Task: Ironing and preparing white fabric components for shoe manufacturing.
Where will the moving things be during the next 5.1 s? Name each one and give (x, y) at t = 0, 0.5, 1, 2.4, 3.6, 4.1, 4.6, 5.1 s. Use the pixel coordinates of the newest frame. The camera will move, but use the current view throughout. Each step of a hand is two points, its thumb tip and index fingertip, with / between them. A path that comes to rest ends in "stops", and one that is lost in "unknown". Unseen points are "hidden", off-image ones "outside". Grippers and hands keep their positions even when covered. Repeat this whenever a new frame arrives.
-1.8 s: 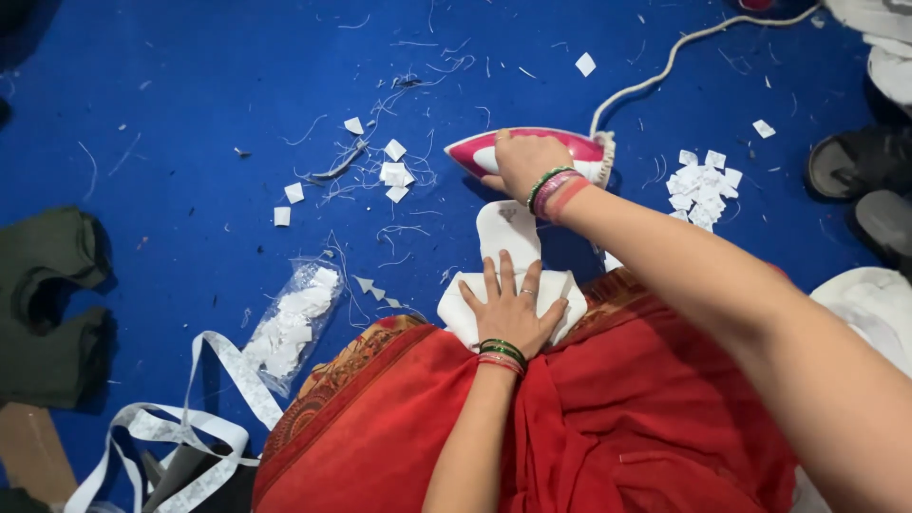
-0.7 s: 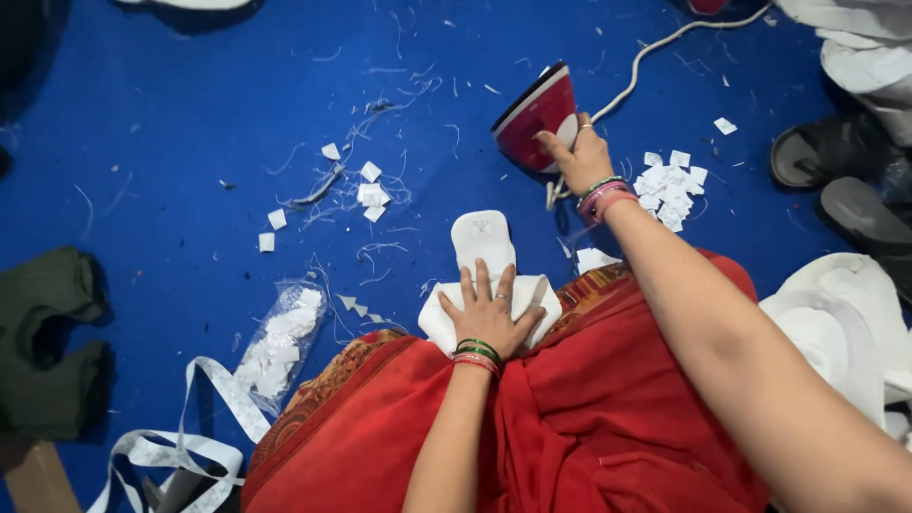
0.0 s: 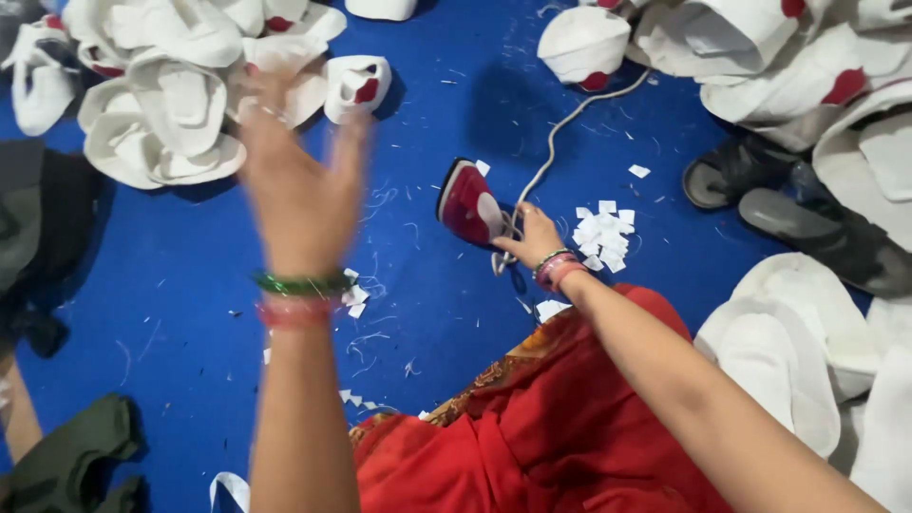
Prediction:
pink and white electric iron: (472, 205) (483, 209) (495, 218) stops
white fabric shoe upper: (762, 368) (762, 368) (762, 368) (505, 343) (514, 371) (497, 372) stops
right hand: (496, 242)/(516, 208) (505, 233)/(516, 213) (529, 263)/(534, 243) (607, 387)/(568, 345) (528, 484)/(515, 405) (535, 331)/(539, 322) (603, 347)/(612, 327) (601, 312)/(609, 298)

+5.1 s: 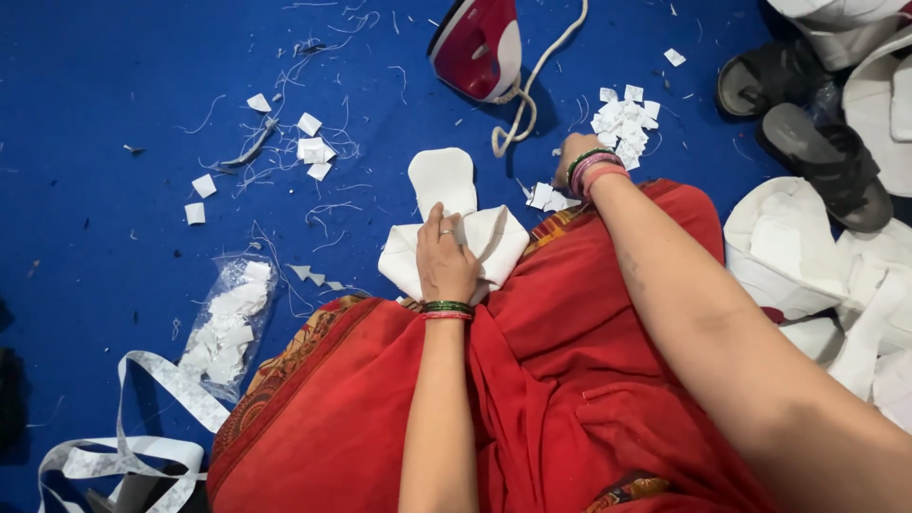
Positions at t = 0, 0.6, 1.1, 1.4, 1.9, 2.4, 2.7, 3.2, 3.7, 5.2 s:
pink and white electric iron: (477, 50) (477, 50) (477, 50) (477, 50) (477, 50) (477, 50) (477, 50) (477, 50) (517, 34) (460, 147)
left hand: (460, 246)/(456, 217) (454, 244)/(451, 218) (451, 246)/(451, 218) (451, 245)/(450, 217) (457, 246)/(460, 225) (457, 239)/(452, 228) (465, 216)/(442, 191) (465, 219)/(440, 187) (465, 216)/(440, 183) (509, 254)/(471, 215)
right hand: (560, 179)/(569, 164) (544, 176)/(536, 169) (537, 164)/(535, 163) (538, 166)/(536, 156) (530, 148)/(526, 146) (453, 178)/(450, 166) (453, 175)/(453, 164) (491, 92)/(506, 76) (498, 22)/outside (418, 179)/(443, 154)

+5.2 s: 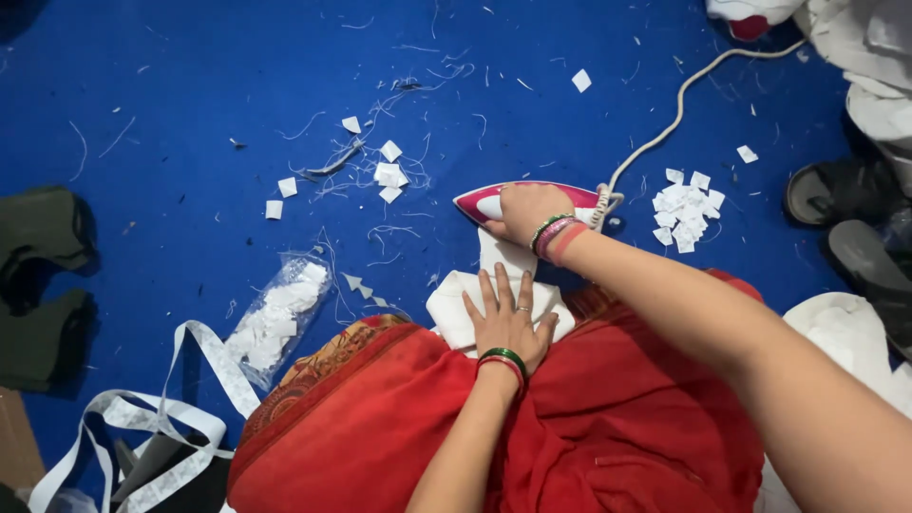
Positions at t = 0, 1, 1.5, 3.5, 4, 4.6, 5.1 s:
pink and white electric iron: (527, 207) (520, 200) (516, 131) (571, 160) stops
white fabric shoe upper: (844, 339) (844, 339) (844, 339) (896, 334) (795, 255) (568, 277) (528, 261)
left hand: (554, 313)/(524, 269) (548, 311)/(522, 264) (544, 311)/(511, 254) (405, 268)/(405, 260) (637, 298)/(587, 226) (526, 293)/(499, 250) (500, 230)/(488, 241)
right hand: (486, 226)/(512, 209) (484, 218)/(508, 197) (503, 139)/(539, 129) (784, 352)/(807, 343) (802, 226)/(742, 198) (601, 230)/(551, 223) (546, 299)/(525, 272)

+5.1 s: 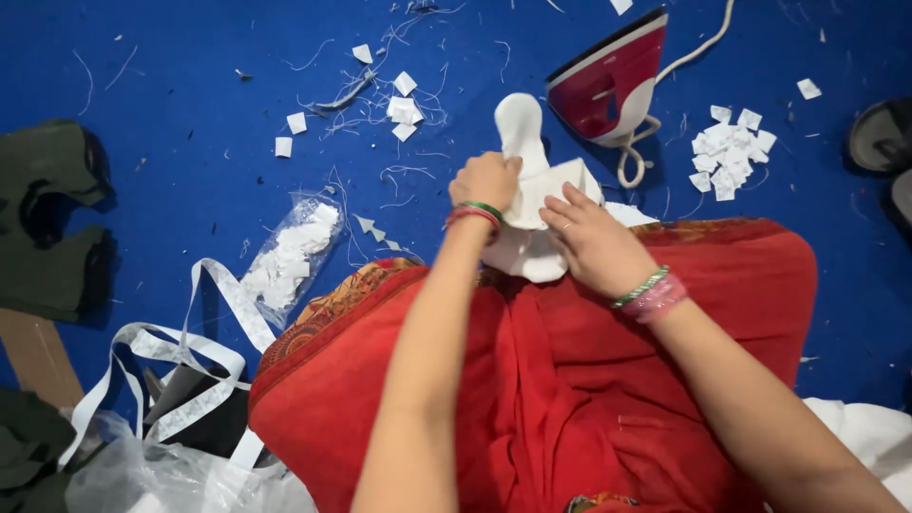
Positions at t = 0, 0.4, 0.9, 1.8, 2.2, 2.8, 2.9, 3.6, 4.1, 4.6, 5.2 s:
pink and white electric iron: (610, 83) (610, 83) (610, 83) (610, 83) (610, 83) (610, 83) (610, 83) (610, 83) (614, 76) (576, 126) (575, 135)
white fabric shoe upper: (539, 200) (508, 190) (504, 187) (512, 234) (507, 236) (524, 236) (525, 237) (529, 239) (535, 232) stops
small white label: hidden hidden hidden (433, 223) (460, 202) (520, 161) (523, 162) (511, 168) (515, 159) hidden hidden
left hand: (516, 160)/(503, 173) (424, 244)/(423, 241) (433, 264)/(428, 260) (414, 216)/(417, 205) (451, 200)/(443, 176) (511, 157)/(521, 143) (514, 157)/(524, 144) (503, 222)/(504, 177) (499, 206)/(507, 167) (508, 197)/(511, 162) (566, 248)/(552, 202)
right hand: (559, 241)/(538, 211) (502, 221)/(484, 202) (495, 209)/(484, 199) (495, 259)/(494, 247) (518, 241)/(513, 212) (525, 253)/(527, 178) (524, 254)/(526, 178) (523, 253)/(515, 175) (610, 118)/(659, 94) (515, 146)/(551, 118) (512, 154)/(542, 127)

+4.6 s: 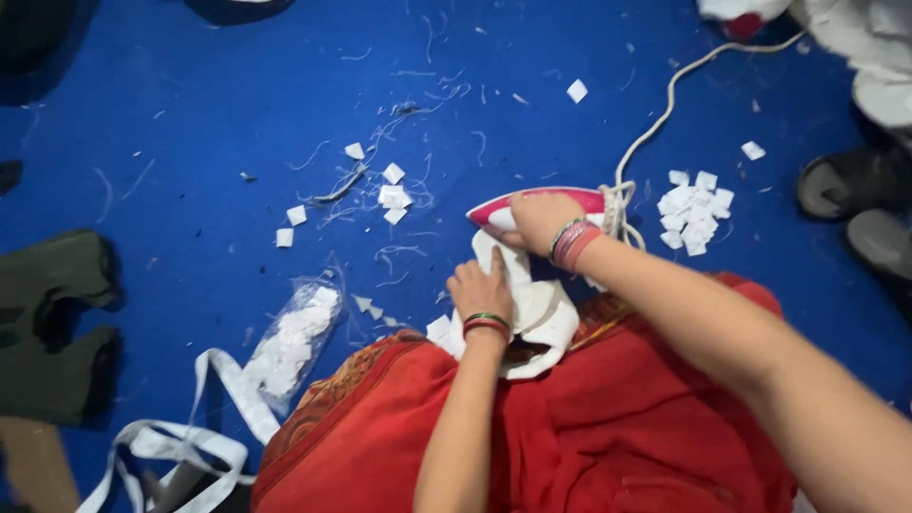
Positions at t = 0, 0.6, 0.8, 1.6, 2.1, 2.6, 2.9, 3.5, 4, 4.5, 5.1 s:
pink and white electric iron: (542, 214) (541, 222) (530, 223) (526, 220) (527, 210) (548, 151) (570, 185) (574, 170) stops
white fabric shoe upper: (524, 311) (519, 313) (517, 314) (517, 311) (520, 313) (524, 309) (529, 311) (522, 293) (520, 294) (491, 237) hidden
left hand: (492, 278)/(492, 246) (551, 321)/(533, 279) (550, 322)/(531, 280) (552, 322)/(530, 277) (551, 324)/(529, 280) (557, 299)/(501, 242) (559, 301)/(510, 252) (555, 306)/(522, 268) (520, 286)/(519, 267) (568, 402)/(577, 370) (350, 306)/(350, 295)
right hand: (492, 233)/(521, 206) (490, 241)/(514, 215) (493, 238)/(516, 212) (491, 234)/(514, 208) (494, 226)/(515, 202) (549, 163)/(573, 158) (564, 208)/(586, 194) (514, 249)/(513, 231) (527, 242)/(519, 239) (558, 212)/(537, 194) (568, 96)/(548, 71)

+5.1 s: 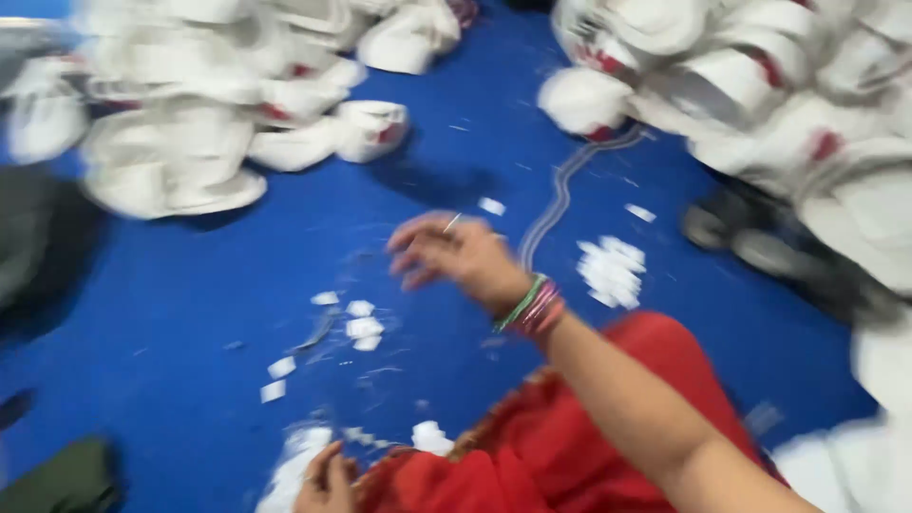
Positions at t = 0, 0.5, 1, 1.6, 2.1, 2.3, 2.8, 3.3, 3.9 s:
white fabric shoe upper: hidden outside (814, 277) (480, 373) (507, 445) (456, 389) (461, 412) (465, 431) (463, 430)
right hand: (422, 250)/(406, 237) (838, 356)/(889, 312) outside (548, 364)/(511, 361) (515, 406)/(491, 385) (511, 435)/(481, 429) (471, 441)/(459, 436) (468, 457)/(459, 446) (464, 457)/(456, 442)

